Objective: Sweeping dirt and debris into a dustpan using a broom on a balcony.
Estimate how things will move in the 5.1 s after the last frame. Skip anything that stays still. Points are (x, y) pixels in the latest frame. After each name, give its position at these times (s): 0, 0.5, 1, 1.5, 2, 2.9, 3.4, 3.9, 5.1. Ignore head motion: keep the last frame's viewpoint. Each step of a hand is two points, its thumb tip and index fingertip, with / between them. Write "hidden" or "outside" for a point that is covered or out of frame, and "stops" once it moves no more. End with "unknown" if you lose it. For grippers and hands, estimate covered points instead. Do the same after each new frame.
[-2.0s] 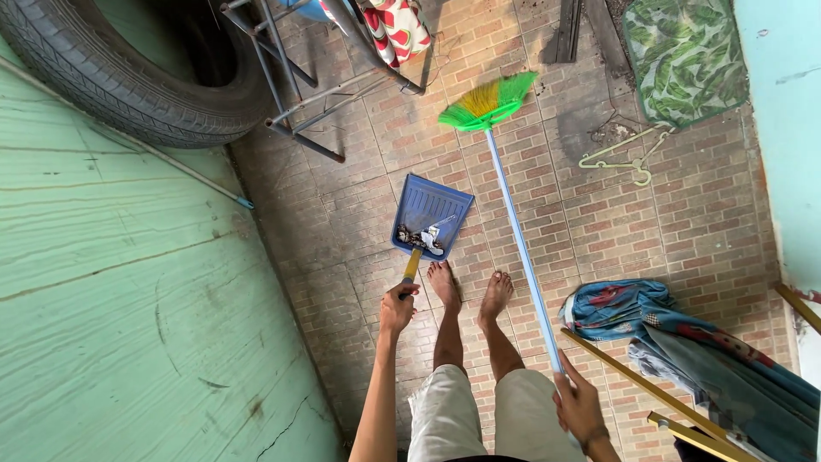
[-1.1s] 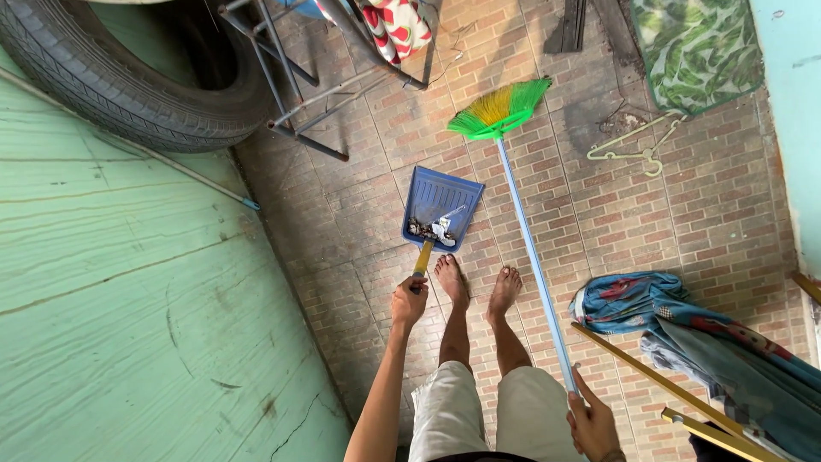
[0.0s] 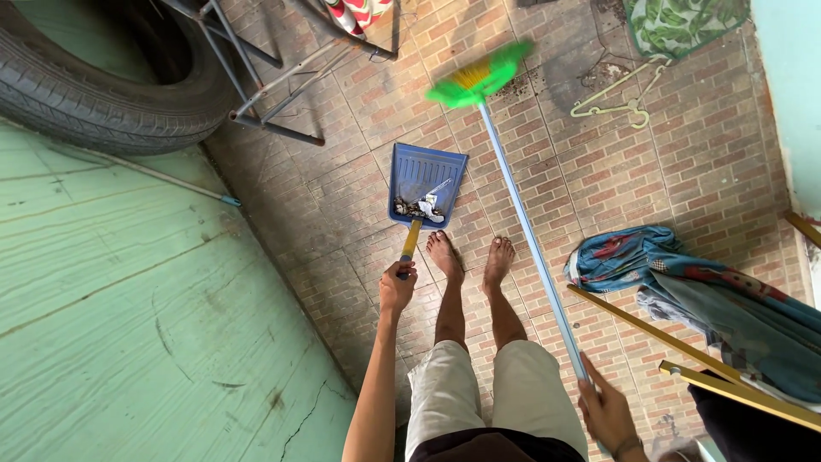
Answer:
green and yellow broom with pale blue handle: (526, 225) (511, 171) (581, 236) (552, 228) (591, 233) (563, 248) (575, 285) (535, 278) (521, 261)
blue dustpan with yellow handle: (425, 190) (428, 195) (426, 197) (437, 203) (426, 202) (412, 208) (393, 206) (386, 184) (384, 186)
left hand: (413, 271)/(412, 262) (416, 270)/(415, 263) (409, 276)/(410, 261) (401, 277)/(395, 263) (382, 275)/(380, 263) (360, 278)/(349, 270) (345, 274)/(343, 270) (337, 228)/(334, 225) (315, 221)/(309, 220)
right hand: (578, 379)/(581, 355) (545, 289)/(547, 269) (628, 415)/(643, 394) (587, 395)/(592, 355) (628, 419)/(643, 383) (583, 421)/(602, 384) outside/(630, 450) (563, 456)/(581, 421) outside/(614, 422)

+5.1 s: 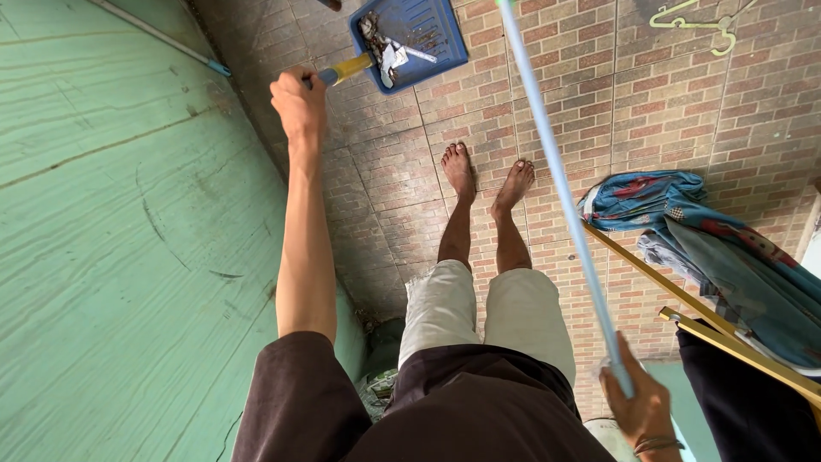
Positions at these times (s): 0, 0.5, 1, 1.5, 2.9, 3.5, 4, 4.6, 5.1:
green and yellow broom with pale blue handle: (554, 160) (515, 157) (589, 157) (507, 185) (477, 197) (561, 130) (557, 135) (527, 156) (416, 113)
blue dustpan with yellow handle: (408, 41) (393, 60) (384, 82) (376, 95) (358, 138) (359, 103) (349, 102) (351, 108) (346, 151)
left hand: (317, 74)/(309, 72) (318, 115)/(312, 114) (316, 140)/(310, 140) (312, 163)/(303, 162) (337, 223)/(327, 222) (394, 267)/(387, 266) (408, 247)/(400, 248) (402, 230)/(404, 239) (353, 244)/(355, 234)
right hand: (600, 371)/(616, 334) (599, 322)/(605, 282) (647, 356)/(657, 312) (625, 357)/(624, 314) (647, 338)/(634, 293) (663, 308)/(674, 265) (651, 312)/(663, 269) (630, 334)/(633, 290) (492, 220)/(488, 194)

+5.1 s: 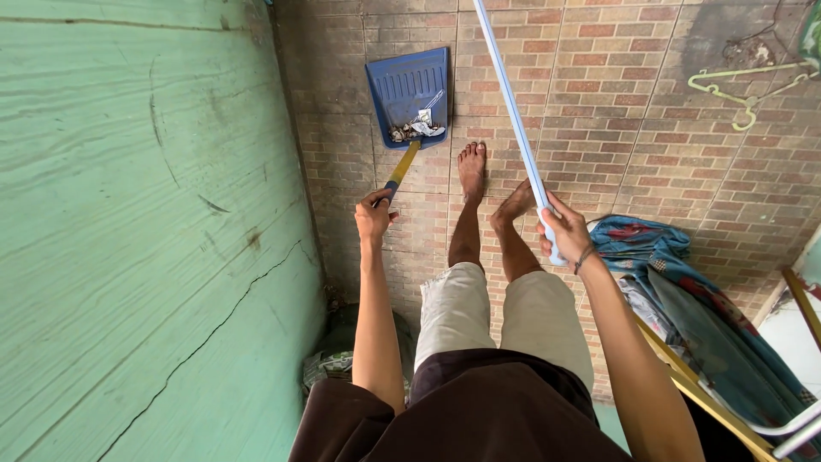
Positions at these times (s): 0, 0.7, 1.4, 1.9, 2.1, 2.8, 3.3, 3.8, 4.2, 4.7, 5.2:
green and yellow broom with pale blue handle: (504, 83) (532, 194) (591, 195) (495, 165) (463, 170) (784, 153) outside outside outside outside outside
blue dustpan with yellow handle: (409, 101) (409, 111) (375, 129) (345, 136) (334, 142) (434, 88) (520, 18) (534, 26) (540, 20) (533, 28) (533, 28)
left hand: (384, 198)/(388, 189) (359, 199)/(358, 194) (322, 237)/(317, 231) (278, 285)/(270, 279) (267, 294)/(259, 284) (395, 163)/(389, 156) (503, 59)/(495, 40) (527, 57)/(522, 37) (537, 70)/(520, 63) (502, 112)/(467, 83) (438, 192)/(398, 173)
right hand: (542, 213)/(543, 188) (589, 391)/(593, 364) (654, 387)/(662, 359) (628, 330)/(619, 290) (592, 264)/(578, 224) outside (814, 45)/outside (799, 41)/outside (806, 212)/outside outside (741, 162)/(761, 125)

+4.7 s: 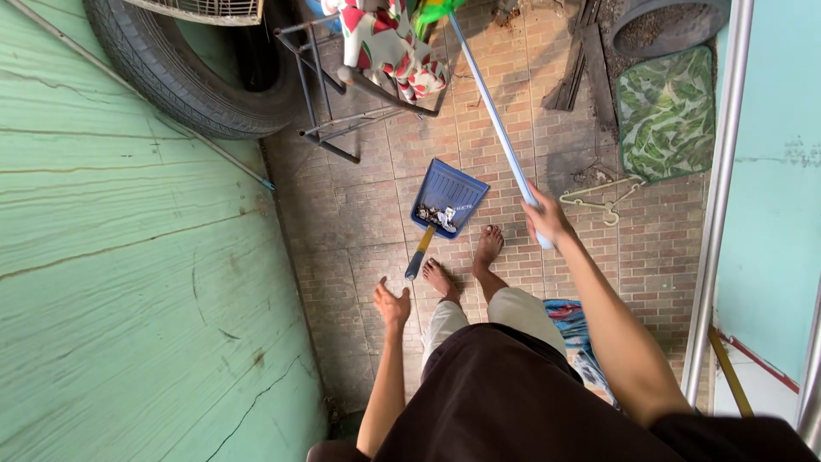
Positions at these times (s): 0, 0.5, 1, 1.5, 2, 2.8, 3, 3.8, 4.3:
green and yellow broom with pale blue handle: (493, 113) (503, 192) (492, 168) (520, 209) (508, 221) (447, 57) (458, 34) (390, 129) (399, 130)
left hand: (408, 288)/(383, 275) (377, 347)/(349, 339) (367, 366)/(340, 361) (369, 366)/(343, 360) (385, 315)/(371, 297) (443, 48)/(444, 49) (424, 10)/(430, 20) (452, 199)/(446, 207) (457, 185)/(451, 191)
right hand: (522, 205)/(526, 177) (542, 300)/(548, 276) (528, 259)/(531, 233) (554, 311)/(559, 288) (533, 307)/(533, 278) (509, 119)/(516, 97) (536, 134)/(536, 125) (530, 144)/(537, 145) (616, 124)/(621, 125)

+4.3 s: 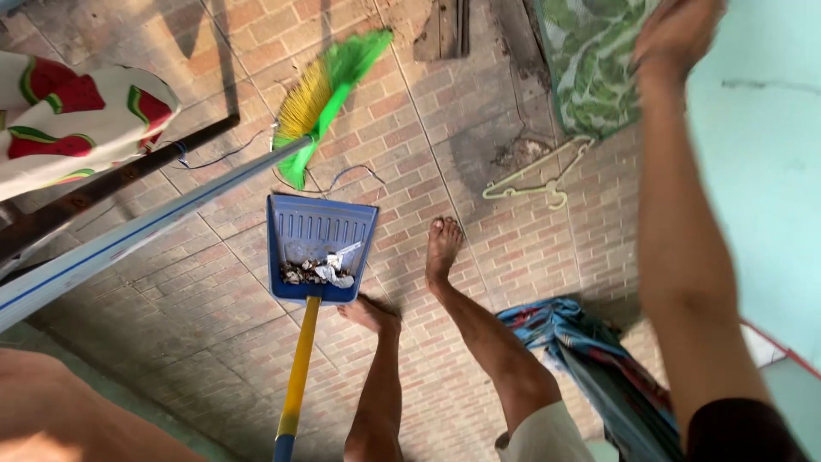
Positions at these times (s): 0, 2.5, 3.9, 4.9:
green and yellow broom with pale blue handle: (160, 218) hidden hidden outside
clump of dry leaves and twigs: (525, 151) (525, 151) outside hidden
right hand: (630, 43)/(640, 42) outside outside (477, 115)/(487, 119)

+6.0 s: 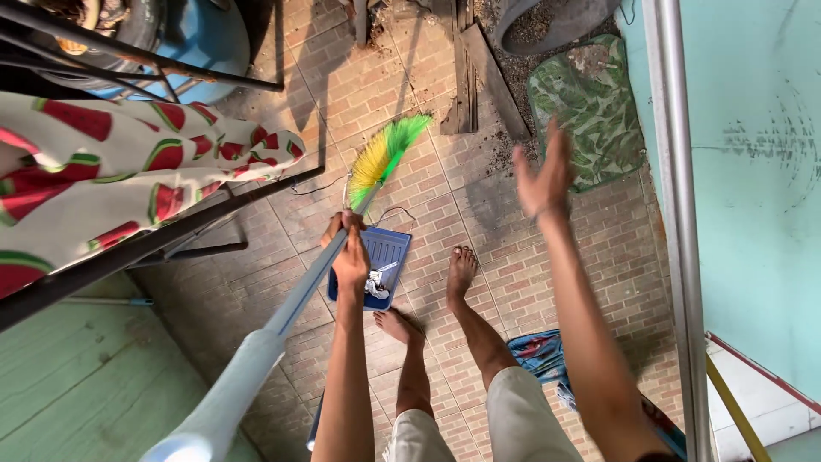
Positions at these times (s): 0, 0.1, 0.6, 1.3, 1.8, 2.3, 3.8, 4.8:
green and yellow broom with pale blue handle: (327, 257) (331, 278) (381, 360) outside (376, 406) outside outside outside
left hand: (347, 216)/(359, 227) (355, 229)/(365, 240) (412, 402)/(417, 395) outside outside outside outside outside
right hand: (517, 149)/(555, 122) (501, 233)/(511, 232) outside outside outside outside outside outside

